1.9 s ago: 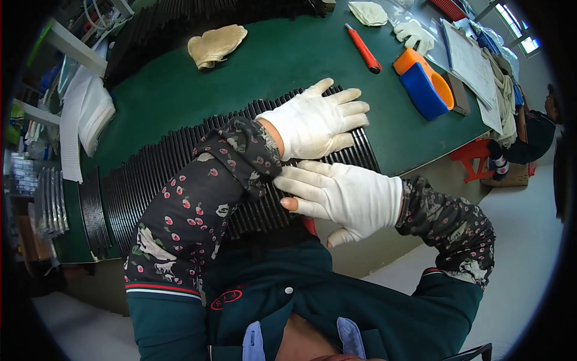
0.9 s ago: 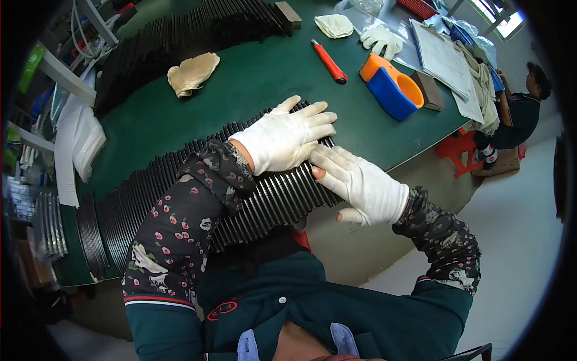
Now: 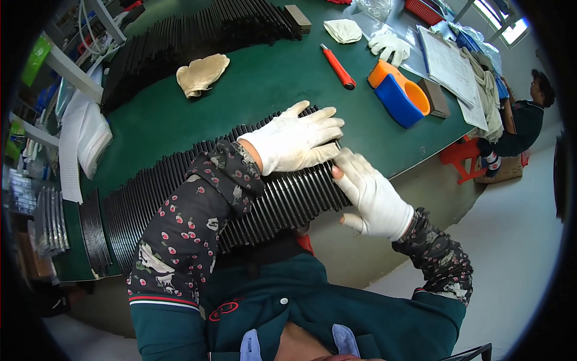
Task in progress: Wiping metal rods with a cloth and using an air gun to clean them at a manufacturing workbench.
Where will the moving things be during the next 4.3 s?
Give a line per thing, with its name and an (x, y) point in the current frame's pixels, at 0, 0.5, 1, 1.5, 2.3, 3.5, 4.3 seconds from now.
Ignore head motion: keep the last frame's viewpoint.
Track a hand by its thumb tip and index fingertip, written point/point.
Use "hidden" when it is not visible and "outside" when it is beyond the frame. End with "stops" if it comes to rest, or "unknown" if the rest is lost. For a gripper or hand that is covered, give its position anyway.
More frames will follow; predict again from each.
row of black metal rods: (233, 182) (243, 182) (244, 182) (242, 185) (233, 190) (186, 200) (182, 204)
left hand: (332, 157)/(336, 135) (343, 150)/(352, 128) (345, 146)/(354, 126) (346, 147)/(352, 127) (331, 156)/(340, 119) (155, 265)/(120, 240) (130, 256)/(114, 220)
right hand: (338, 226)/(334, 170) (373, 221)/(378, 176) (352, 250)/(340, 202) (332, 255)/(314, 209) (420, 177)/(357, 168) (220, 275)/(181, 235) (193, 277)/(153, 245)

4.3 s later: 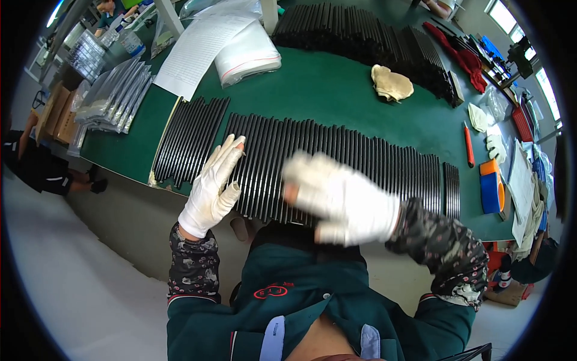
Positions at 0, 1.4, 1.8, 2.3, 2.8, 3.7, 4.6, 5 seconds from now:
row of black metal rods: (329, 174) (366, 188) (368, 188) (353, 185) (364, 188) (358, 187) stops
left hand: (244, 189)/(243, 142) (228, 181)/(230, 143) (228, 181)/(229, 144) unknown
right hand: (318, 245)/(292, 194) (454, 223)/(456, 218) (453, 224)/(454, 217) (448, 224)/(451, 217) (442, 225)/(447, 220) (432, 224)/(436, 216) (426, 228)/(423, 221) (419, 228)/(417, 220)

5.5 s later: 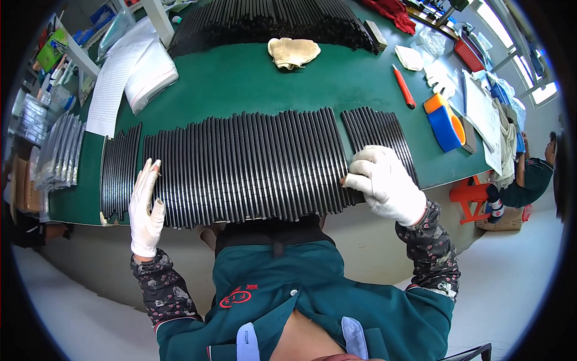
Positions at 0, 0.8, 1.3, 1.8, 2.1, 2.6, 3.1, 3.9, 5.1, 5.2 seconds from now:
row of black metal rods: (281, 166) (280, 166) (278, 167) (271, 168) (268, 167) (260, 169) (257, 168) (251, 169) (233, 169) (233, 169)
right hand: (363, 188)/(349, 182) (354, 190)/(342, 183) (341, 196)/(331, 187) (333, 198)/(322, 192) (330, 195)/(313, 191) (314, 196)/(302, 190) (304, 194)/(288, 189) (291, 188)/(265, 187) (263, 186)/(237, 189) (261, 184)/(235, 188)

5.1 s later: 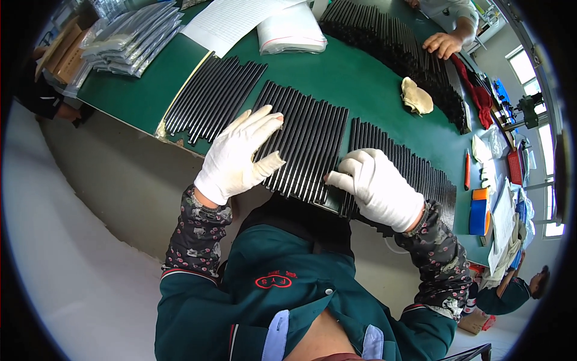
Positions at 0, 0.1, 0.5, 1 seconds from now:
right hand: (356, 190)/(338, 181) (355, 188)/(335, 179) (347, 183)/(327, 173) (336, 176)/(312, 165)

